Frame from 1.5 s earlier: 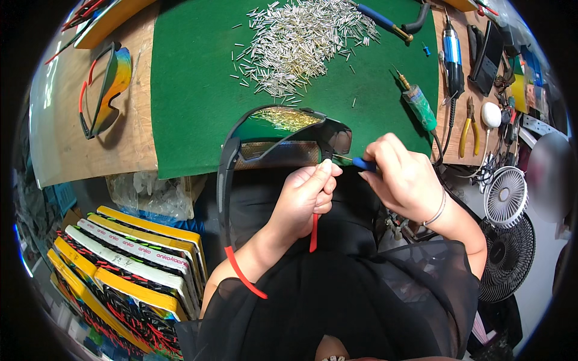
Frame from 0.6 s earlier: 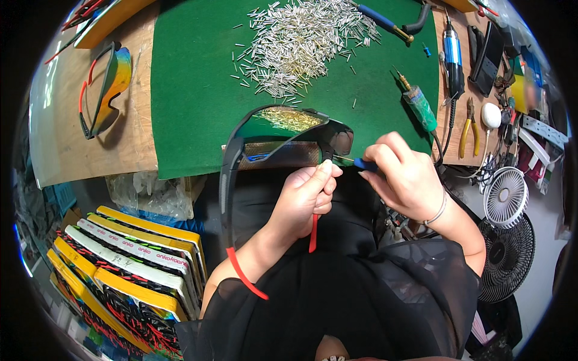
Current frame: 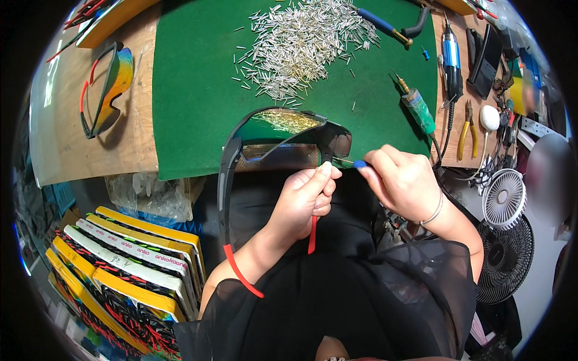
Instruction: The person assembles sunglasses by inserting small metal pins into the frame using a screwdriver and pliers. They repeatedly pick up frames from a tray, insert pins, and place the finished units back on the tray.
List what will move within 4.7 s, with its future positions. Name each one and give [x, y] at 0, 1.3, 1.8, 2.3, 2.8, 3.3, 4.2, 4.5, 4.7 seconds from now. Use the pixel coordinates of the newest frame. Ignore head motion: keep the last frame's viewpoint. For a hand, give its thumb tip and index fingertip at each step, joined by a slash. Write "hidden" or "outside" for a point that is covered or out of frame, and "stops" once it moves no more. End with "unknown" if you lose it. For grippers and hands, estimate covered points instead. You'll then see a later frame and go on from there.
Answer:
mirrored sunglasses with red tips: hidden [336, 210] [256, 152] [252, 185] [227, 190] [252, 153] [336, 146] [335, 147] [323, 142]
blue and brass screwdriver: [362, 164] [371, 95] stops
yellow-handled pliers: [468, 129] [468, 129] [419, 191] [350, 198] [369, 200] [478, 139] [469, 136] stops
right hand: [366, 177]/[373, 163] [434, 120]/[445, 109] [409, 198]/[422, 169] [350, 208]/[353, 181] [362, 214]/[364, 192] [468, 146]/[480, 136] [360, 162]/[354, 156] [356, 163]/[350, 158] [353, 161]/[346, 153]

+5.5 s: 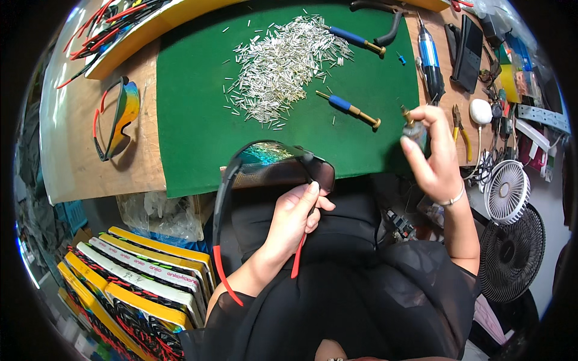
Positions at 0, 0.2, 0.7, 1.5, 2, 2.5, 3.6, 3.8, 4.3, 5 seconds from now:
mirrored sunglasses with red tips: [271, 164] [275, 161] [276, 163] [272, 146] [276, 145] [279, 141] [272, 146] [280, 149] [283, 148] [274, 130]
green electric screwdriver: [415, 131] [366, 145] [372, 141] [377, 205] [361, 194] [359, 192] [354, 178] [355, 178] [352, 177] [408, 115]
left hand: [312, 182]/[325, 193] [316, 182]/[328, 192] [315, 183]/[326, 193] [311, 177]/[326, 185] [314, 176]/[329, 189] [313, 175]/[328, 186] [314, 181]/[330, 184] [315, 184]/[330, 187] [317, 184]/[331, 188] [323, 187]/[336, 190]
right hand: [402, 139]/[407, 114] [362, 157]/[358, 128] [359, 152]/[349, 124] [373, 211]/[347, 192] [360, 203]/[335, 187] [355, 200]/[334, 188] [352, 190]/[330, 171] [352, 190]/[331, 169] [349, 190]/[329, 167] [401, 122]/[402, 94]

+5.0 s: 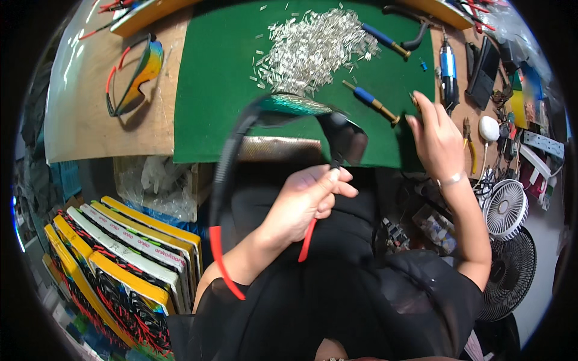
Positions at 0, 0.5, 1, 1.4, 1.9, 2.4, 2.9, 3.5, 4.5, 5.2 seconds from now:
mirrored sunglasses with red tips: [294, 110] [328, 158] [320, 183] [303, 192] [187, 192] [126, 132] [118, 130] stops
mirrored sunglasses with red tips: [140, 76] [140, 76] [140, 76] [140, 76] [136, 90] [247, 98] [246, 157] [297, 190] [301, 223] [272, 117]
left hand: [334, 171]/[346, 177] [338, 176]/[344, 176] [313, 149]/[314, 125] [303, 155]/[311, 140] [160, 170]/[163, 152] [105, 127]/[110, 133] [219, 133]/[193, 104] [278, 136]/[273, 105] [324, 175]/[351, 182] [318, 169]/[331, 176]
right hand: [412, 121]/[416, 94] [357, 152]/[353, 133] [316, 206]/[330, 219] [319, 125]/[314, 109] [164, 74]/[144, 63] [291, 96]/[281, 90] [304, 179]/[296, 162] [414, 231]/[403, 221] [330, 141]/[327, 144] [380, 108]/[384, 93]

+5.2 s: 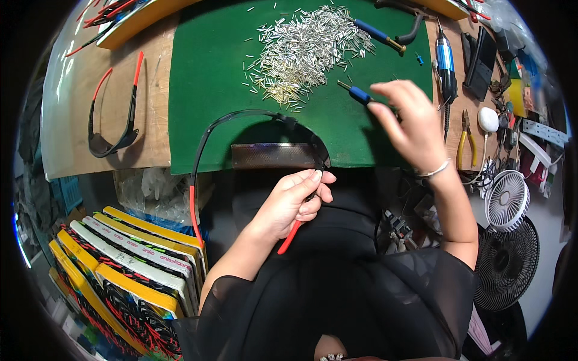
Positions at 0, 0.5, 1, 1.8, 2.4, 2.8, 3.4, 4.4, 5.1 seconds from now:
mirrored sunglasses with red tips: [266, 122] [289, 138] [283, 127] [283, 128] [284, 147] [275, 166] [273, 167] [269, 166] [268, 166]
blue and brass screwdriver: [367, 99] [386, 118] [361, 170] [361, 168] [352, 167] stops
left hand: [316, 172]/[330, 178] [320, 169]/[335, 179] [320, 164]/[334, 175] [321, 164]/[336, 175] stops
right hand: [376, 107]/[380, 91] [390, 128]/[392, 119] [361, 173]/[359, 165] [361, 170]/[359, 161] [350, 172]/[362, 173] [354, 178]/[355, 165] [355, 179]/[356, 168] [348, 175]/[347, 162] [349, 176]/[357, 170]

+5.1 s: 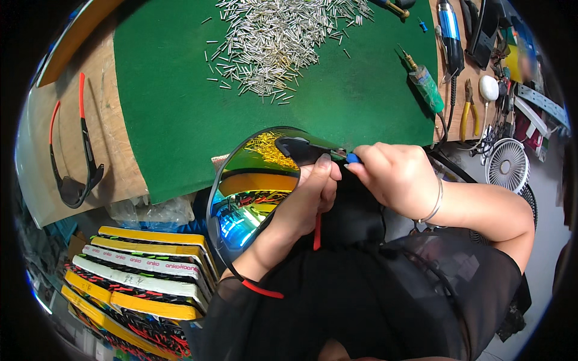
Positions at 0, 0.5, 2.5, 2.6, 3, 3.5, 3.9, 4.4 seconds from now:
mirrored sunglasses with red tips: [262, 174] [260, 170] [274, 128] [274, 129] [275, 128] [270, 130] [272, 127] [274, 125]
blue and brass screwdriver: [355, 159] [353, 157] [357, 155] [359, 155] [364, 160] [358, 156] [363, 158] [367, 160]
right hand: [356, 168]/[364, 159] [351, 167]/[369, 162] [359, 168]/[370, 150] [358, 169]/[370, 152] [356, 167]/[374, 153] stops

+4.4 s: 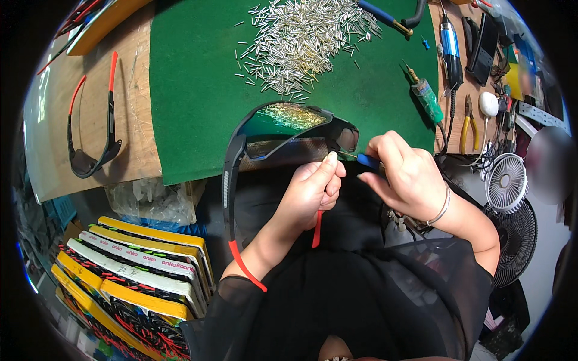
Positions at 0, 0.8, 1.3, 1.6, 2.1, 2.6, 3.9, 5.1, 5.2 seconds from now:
mirrored sunglasses with red tips: [287, 126] [288, 126] [288, 125] [287, 125] [288, 124] hidden [293, 151] [272, 143] [277, 140]
blue and brass screwdriver: [370, 162] [370, 161] [364, 157] [367, 159] [366, 160] [363, 156] [368, 47] [375, 58] [375, 58]
right hand: [365, 172]/[378, 156] [369, 168]/[378, 152] [367, 169]/[380, 159] [367, 171]/[378, 157] [365, 168]/[378, 160] [367, 164]/[380, 158] [376, 68]/[372, 45] [357, 222]/[356, 199] [351, 225]/[350, 203]

